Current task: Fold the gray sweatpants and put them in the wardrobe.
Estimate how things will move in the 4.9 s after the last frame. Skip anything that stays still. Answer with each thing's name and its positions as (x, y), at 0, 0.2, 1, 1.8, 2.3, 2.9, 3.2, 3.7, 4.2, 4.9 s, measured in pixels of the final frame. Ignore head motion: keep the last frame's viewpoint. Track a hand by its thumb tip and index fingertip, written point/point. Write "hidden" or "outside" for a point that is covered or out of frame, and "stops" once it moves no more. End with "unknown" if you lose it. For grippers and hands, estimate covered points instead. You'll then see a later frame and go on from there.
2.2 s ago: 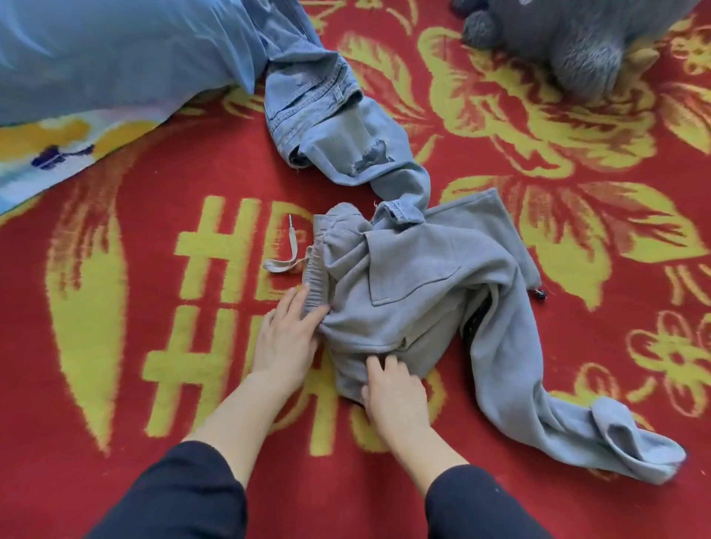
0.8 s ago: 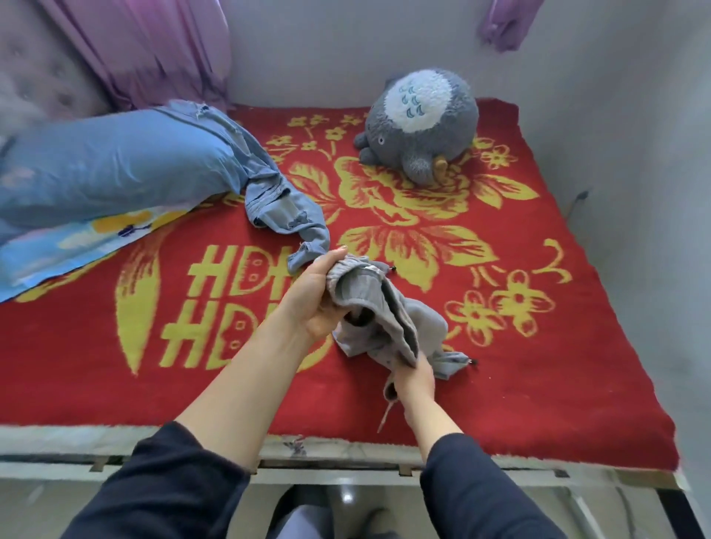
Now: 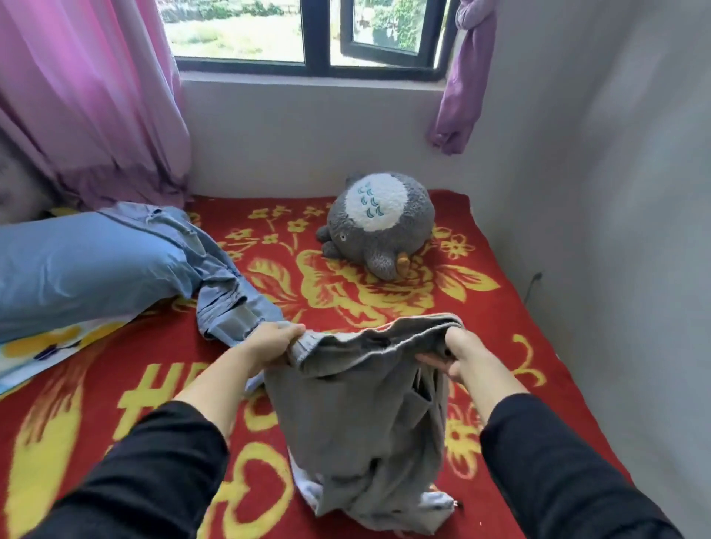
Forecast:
gray sweatpants: (361, 417) (379, 262) (381, 382) (383, 473) (381, 481) (377, 474) (366, 454) (351, 417) (330, 394) (320, 374)
left hand: (303, 327)/(304, 337) (320, 175)/(323, 181) (308, 431)/(306, 436) outside outside (322, 470)/(318, 445) (322, 404)/(319, 376) (333, 343)/(332, 334) (306, 325)/(296, 315) (279, 314)/(280, 323)
right hand: (440, 336)/(434, 330) (460, 169)/(461, 165) (491, 421)/(480, 391) outside outside (393, 467)/(396, 466) (376, 387)/(375, 373) (396, 317)/(399, 327) (362, 323)/(360, 305) (310, 310)/(315, 293)

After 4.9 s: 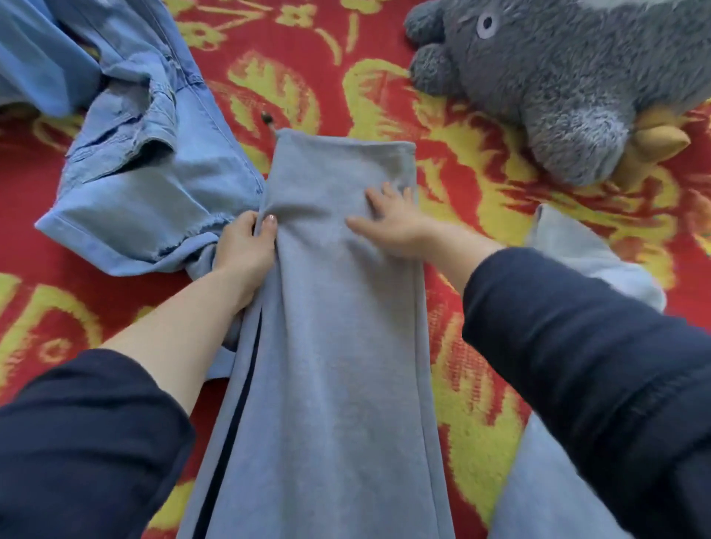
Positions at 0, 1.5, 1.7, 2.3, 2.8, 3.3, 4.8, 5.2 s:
gray sweatpants: (339, 389) outside outside outside outside outside outside outside
left hand: (268, 213)/(270, 234) outside outside outside outside outside outside unknown
right hand: (349, 222)/(369, 178) outside outside outside (388, 378)/(388, 357) outside outside unknown

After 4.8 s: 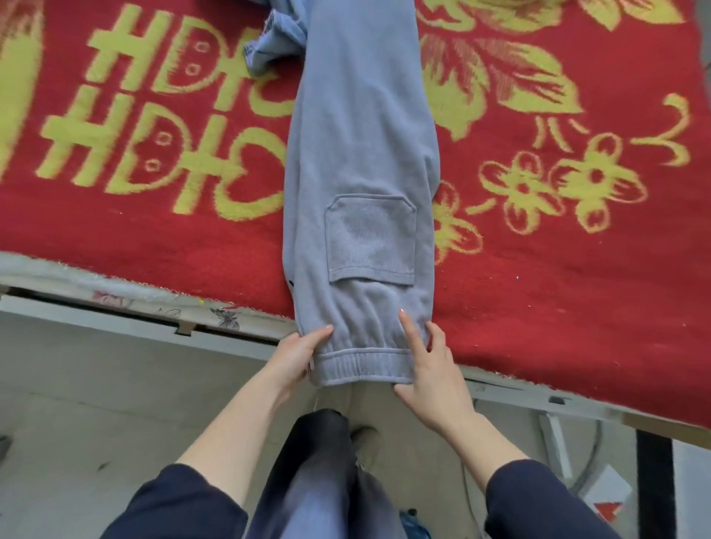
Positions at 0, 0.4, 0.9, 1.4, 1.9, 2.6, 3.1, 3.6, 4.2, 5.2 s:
gray sweatpants: (364, 189) (354, 180) (375, 361) (371, 177) (365, 99) (361, 154) (372, 167) (383, 133) (374, 193) (287, 357)
left hand: (334, 329)/(336, 331) (299, 346)/(266, 301) outside (314, 161)/(321, 183) outside (309, 244)/(331, 217) (324, 242)/(331, 250) (318, 110)/(315, 101) (357, 154)/(352, 131) (273, 393)/(249, 350)
right hand: (399, 380)/(401, 311) (382, 394)/(392, 361) outside (475, 135)/(446, 182) outside/(425, 12) (421, 298)/(414, 237) (443, 239)/(456, 237) (442, 117)/(447, 118) (393, 164)/(387, 128) (336, 333)/(321, 310)

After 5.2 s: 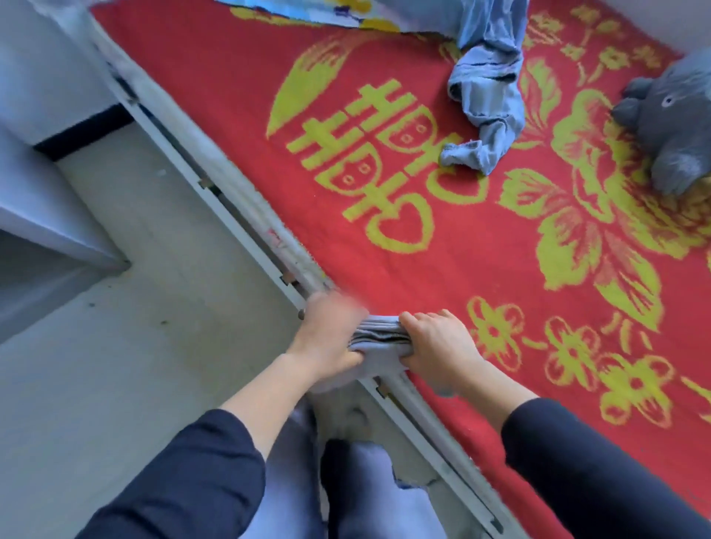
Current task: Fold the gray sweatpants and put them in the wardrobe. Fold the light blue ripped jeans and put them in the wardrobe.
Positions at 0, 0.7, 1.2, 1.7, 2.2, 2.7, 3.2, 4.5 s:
gray sweatpants: (380, 345) outside outside outside outside outside outside hidden
left hand: (359, 356)/(359, 327) outside outside outside outside outside outside outside
right hand: (407, 351)/(407, 334) outside outside outside outside outside outside outside

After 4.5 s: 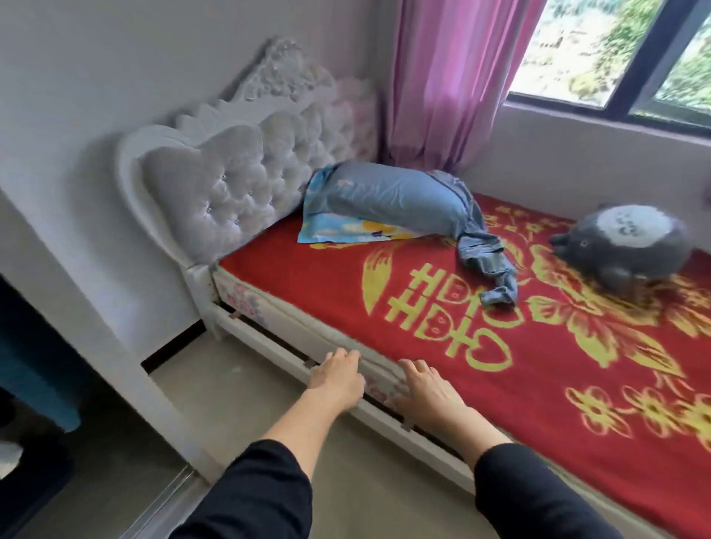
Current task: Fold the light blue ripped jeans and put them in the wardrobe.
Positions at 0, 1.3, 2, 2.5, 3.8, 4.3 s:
light blue ripped jeans: (480, 247) (480, 247) (486, 253) (477, 251) (528, 337) (542, 330)
left hand: (357, 368)/(357, 354) (466, 270)/(466, 267) (473, 260)/(471, 259) (456, 265)/(454, 265) (475, 362)/(463, 367) (496, 313)/(491, 319)
right hand: (392, 390)/(399, 357) (498, 279)/(502, 275) (493, 282)/(495, 282) (537, 263)/(536, 265) (578, 403)/(584, 410) (592, 351)/(591, 364)

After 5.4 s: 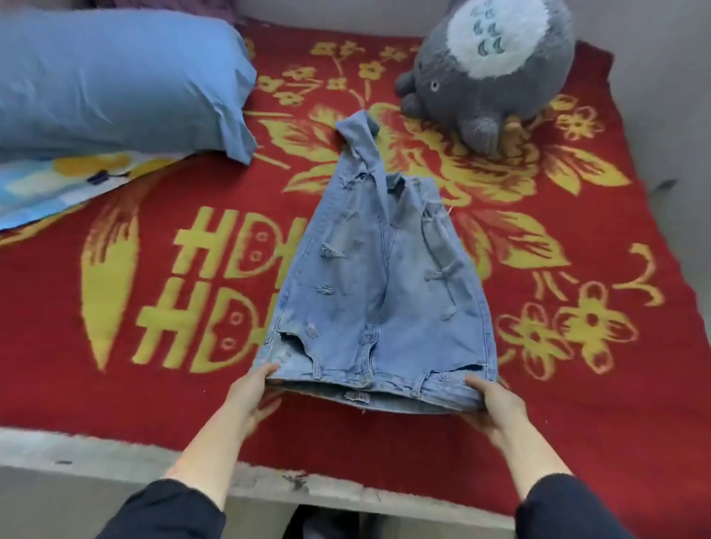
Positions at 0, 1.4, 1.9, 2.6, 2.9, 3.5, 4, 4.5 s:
light blue ripped jeans: (380, 295) (375, 348) (374, 314) (359, 282) (357, 291) (345, 255) (353, 265) (362, 274)
left hand: (280, 369)/(278, 371) (291, 348)/(275, 322) (341, 267)/(315, 238) (335, 259)/(319, 236) (334, 262)/(321, 239) (305, 209)/(305, 208) (310, 215)/(306, 213) (331, 234)/(339, 198)
right hand: (457, 382)/(462, 384) (455, 354)/(470, 350) (396, 221)/(410, 199) (382, 161)/(400, 153) (333, 195)/(335, 165) (351, 120)/(348, 117) (421, 162)/(437, 159) (415, 172)/(423, 178)

